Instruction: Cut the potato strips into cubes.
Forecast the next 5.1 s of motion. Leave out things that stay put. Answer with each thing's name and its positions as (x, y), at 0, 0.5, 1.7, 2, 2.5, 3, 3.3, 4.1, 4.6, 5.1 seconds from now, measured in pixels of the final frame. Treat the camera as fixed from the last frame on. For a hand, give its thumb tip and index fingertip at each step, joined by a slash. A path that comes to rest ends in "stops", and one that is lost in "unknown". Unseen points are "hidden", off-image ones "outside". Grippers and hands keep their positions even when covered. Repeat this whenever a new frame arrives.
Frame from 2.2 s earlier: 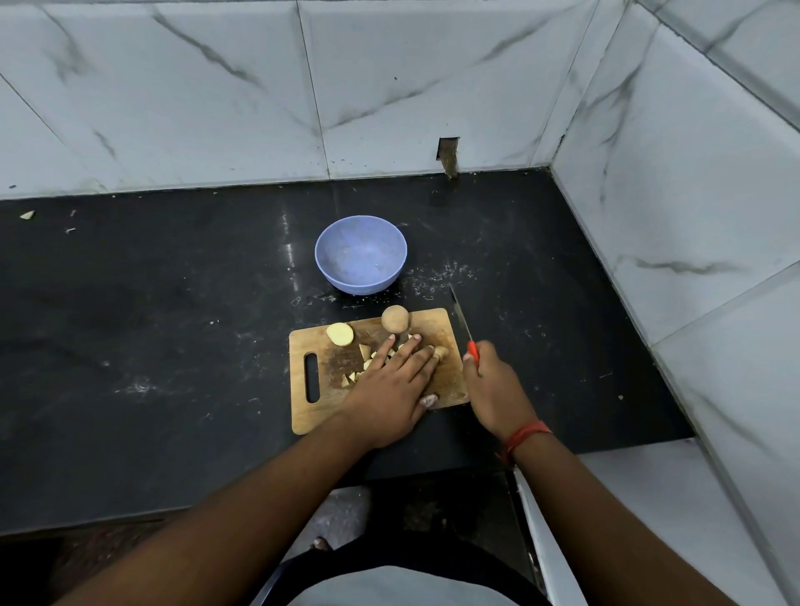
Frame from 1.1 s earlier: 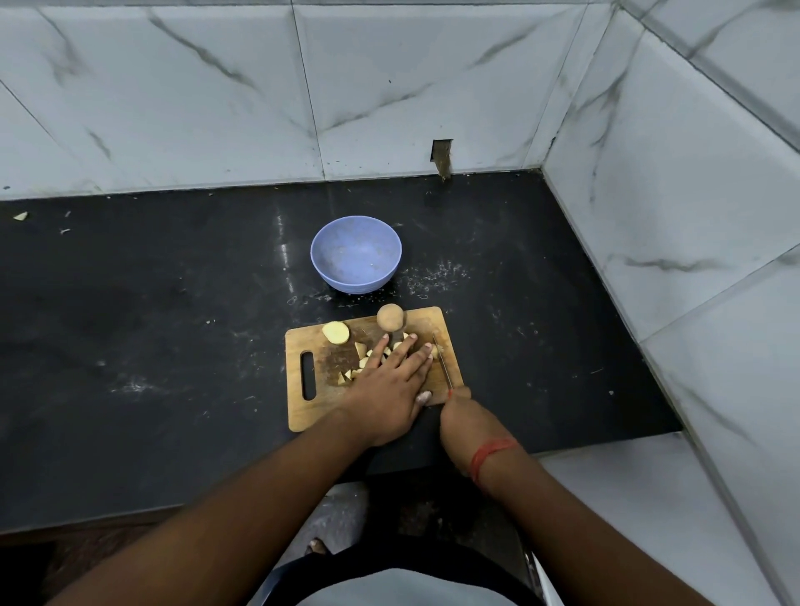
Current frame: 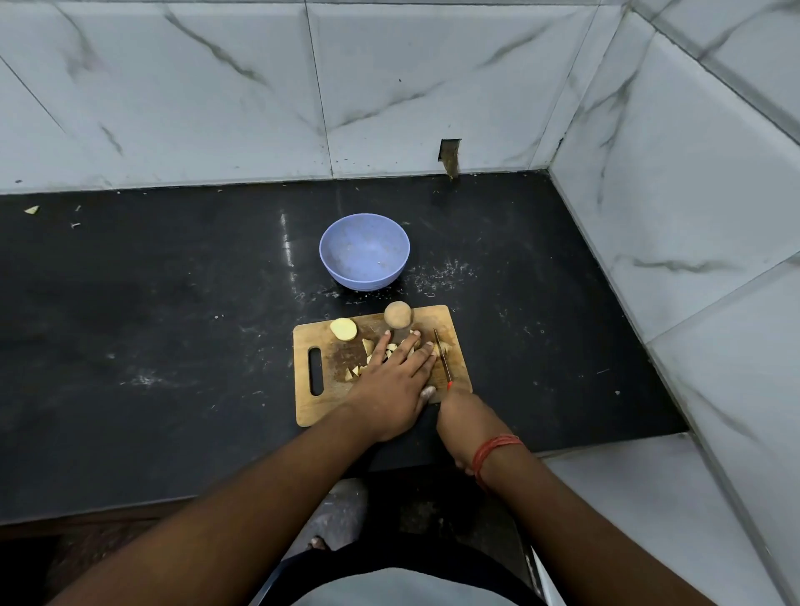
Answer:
red-handled knife: (446, 371) (454, 394) (487, 345) (478, 340) (470, 343) (438, 335) (441, 330) (465, 307) (467, 333) (450, 354)
pile of diced potato: (372, 354) (373, 354) (416, 343) (371, 356) (400, 358) (400, 358) (400, 358) (372, 359) (353, 371) hidden
left hand: (432, 385)/(433, 348) (433, 383)/(431, 347) (423, 382)/(414, 348) (441, 388)/(432, 350) (381, 364)/(369, 350) (379, 359)/(371, 348) (379, 362)/(370, 343) (449, 377)/(436, 334) (439, 382)/(439, 332) (434, 383)/(435, 336)
right hand: (451, 407)/(453, 388) (459, 435)/(464, 416) (477, 365)/(473, 379) (468, 361)/(463, 374) (461, 363)/(456, 379) (437, 357)/(431, 367) (437, 349)/(427, 356) (455, 325)/(448, 330) (466, 353)/(462, 362) (453, 379)/(452, 380)

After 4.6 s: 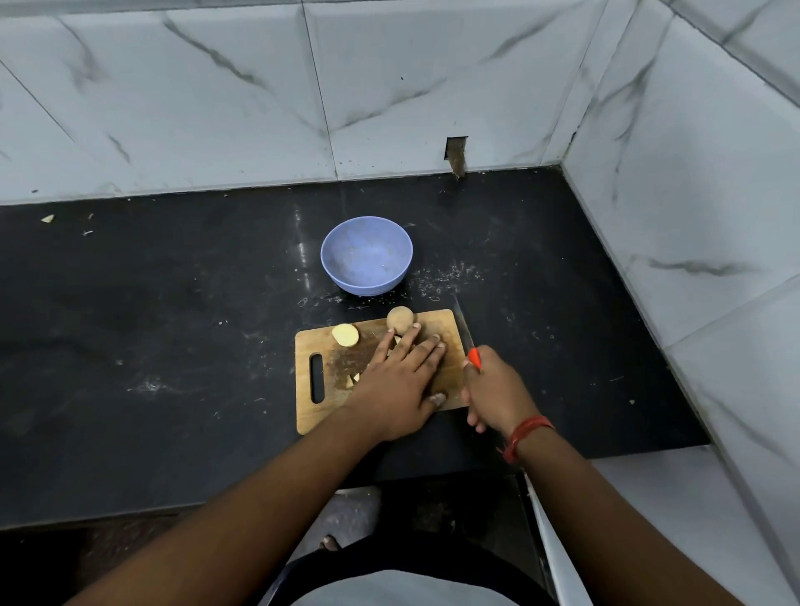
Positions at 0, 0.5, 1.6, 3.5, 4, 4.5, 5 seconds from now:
red-handled knife: (470, 340) (452, 362) (449, 362) (460, 399) (479, 397) (462, 427) (497, 370)
right hand: (469, 360)/(465, 370) (456, 387)/(455, 388) (453, 389)/(452, 389) (469, 442)/(474, 425) (470, 422)/(470, 435) (461, 440)/(459, 461) (491, 388)/(486, 404)

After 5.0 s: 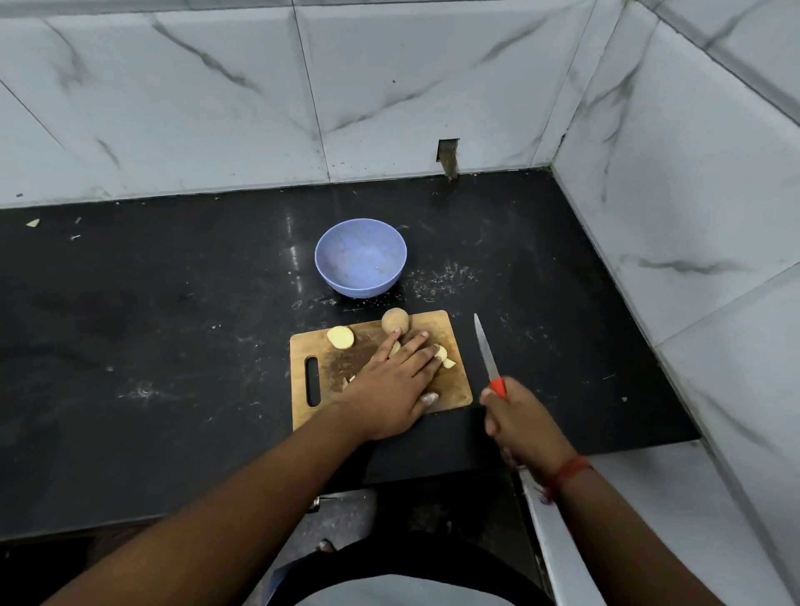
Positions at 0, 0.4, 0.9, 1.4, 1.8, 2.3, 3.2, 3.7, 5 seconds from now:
red-handled knife: (492, 370) (447, 329) (453, 352) (446, 365) (445, 364) (452, 389) (436, 322) (435, 326) (458, 329)
right hand: (487, 388)/(482, 404) (449, 359)/(451, 358) (453, 378)/(454, 374) (448, 397)/(454, 383) (445, 394)/(452, 380) (458, 435)/(466, 424) (451, 353)/(446, 352) (444, 357)/(442, 351) (453, 350)/(453, 356)

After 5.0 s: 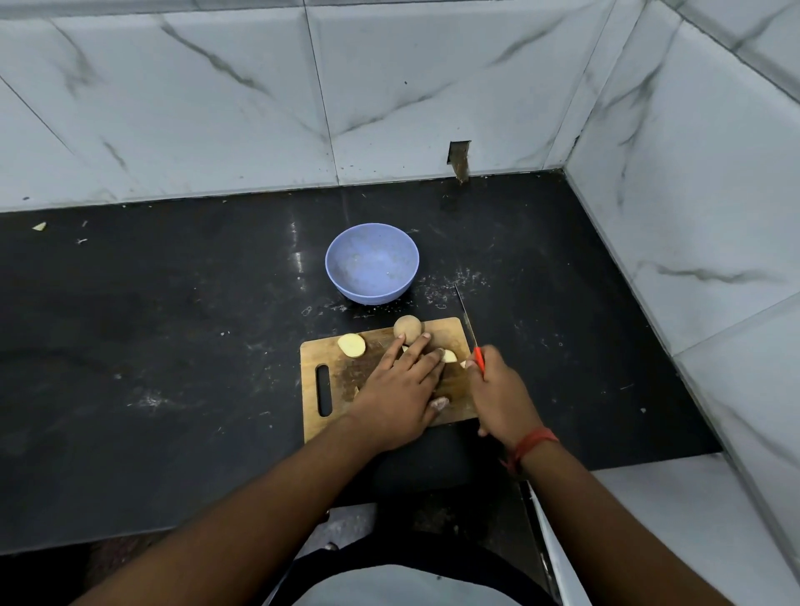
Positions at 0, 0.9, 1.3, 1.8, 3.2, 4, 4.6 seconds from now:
red-handled knife: (474, 339) (455, 377) (453, 375) (467, 413) (485, 389) (499, 427) (522, 385)
potato strips: (449, 356) (449, 357) (449, 357) (449, 361) (466, 364) hidden hidden
left hand: (444, 398)/(440, 358) (442, 393)/(440, 357) (439, 390)/(442, 353) (439, 391)/(442, 353) (464, 399)/(458, 365) (469, 398)/(454, 365) (459, 396)/(443, 363)
right hand: (469, 360)/(469, 366) (466, 396)/(458, 386) (445, 391)/(450, 442) (471, 444)/(472, 441) (498, 418)/(495, 413) (501, 453)/(509, 462) (512, 407)/(516, 430)

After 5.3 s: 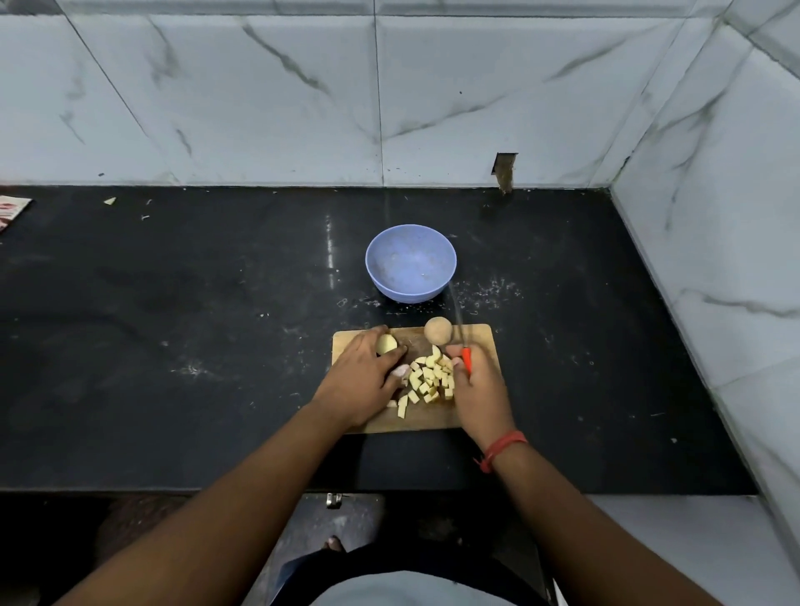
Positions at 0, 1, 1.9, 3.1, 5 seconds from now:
red-handled knife: (462, 337) (451, 343) (449, 346) (467, 342) (485, 413)
potato half: (386, 344) (384, 340) (384, 336) (467, 371) (469, 370)
pile of diced potato: (428, 379) (415, 381) (415, 382) (421, 368) (397, 362)
left hand: (404, 364)/(403, 342) (396, 362)/(398, 342) (405, 351)/(395, 332) (432, 392)/(432, 365) (462, 413)/(462, 371)
right hand: (457, 357)/(448, 348) (449, 359)/(439, 353) (438, 363)/(425, 357) (475, 366)/(462, 358) (488, 453)/(500, 441)

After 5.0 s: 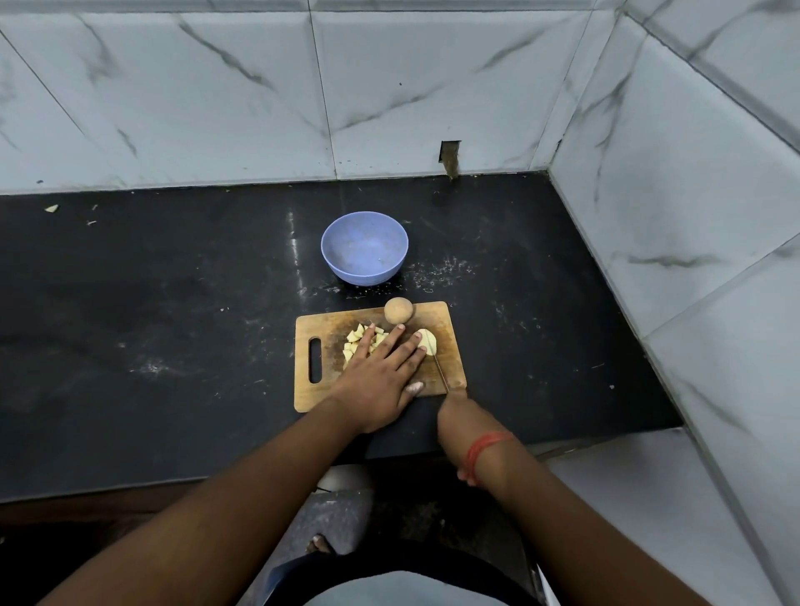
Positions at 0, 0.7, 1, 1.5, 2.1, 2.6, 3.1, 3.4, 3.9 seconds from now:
red-handled knife: (444, 379) (432, 358) (432, 359) (433, 362) (453, 333) (422, 323) stops
left hand: (422, 381)/(421, 344) (420, 380)/(417, 343) (418, 379)/(417, 344) (418, 377)/(417, 342) (419, 374)/(415, 336) (411, 367)/(409, 352) (411, 360)/(405, 354) (411, 357)/(409, 347) (409, 354)/(412, 350)
right hand: (448, 414)/(459, 403) (430, 415)/(440, 443) (433, 389)/(437, 392) (435, 390)/(444, 422) (447, 357)/(455, 361) (428, 352)/(427, 333) stops

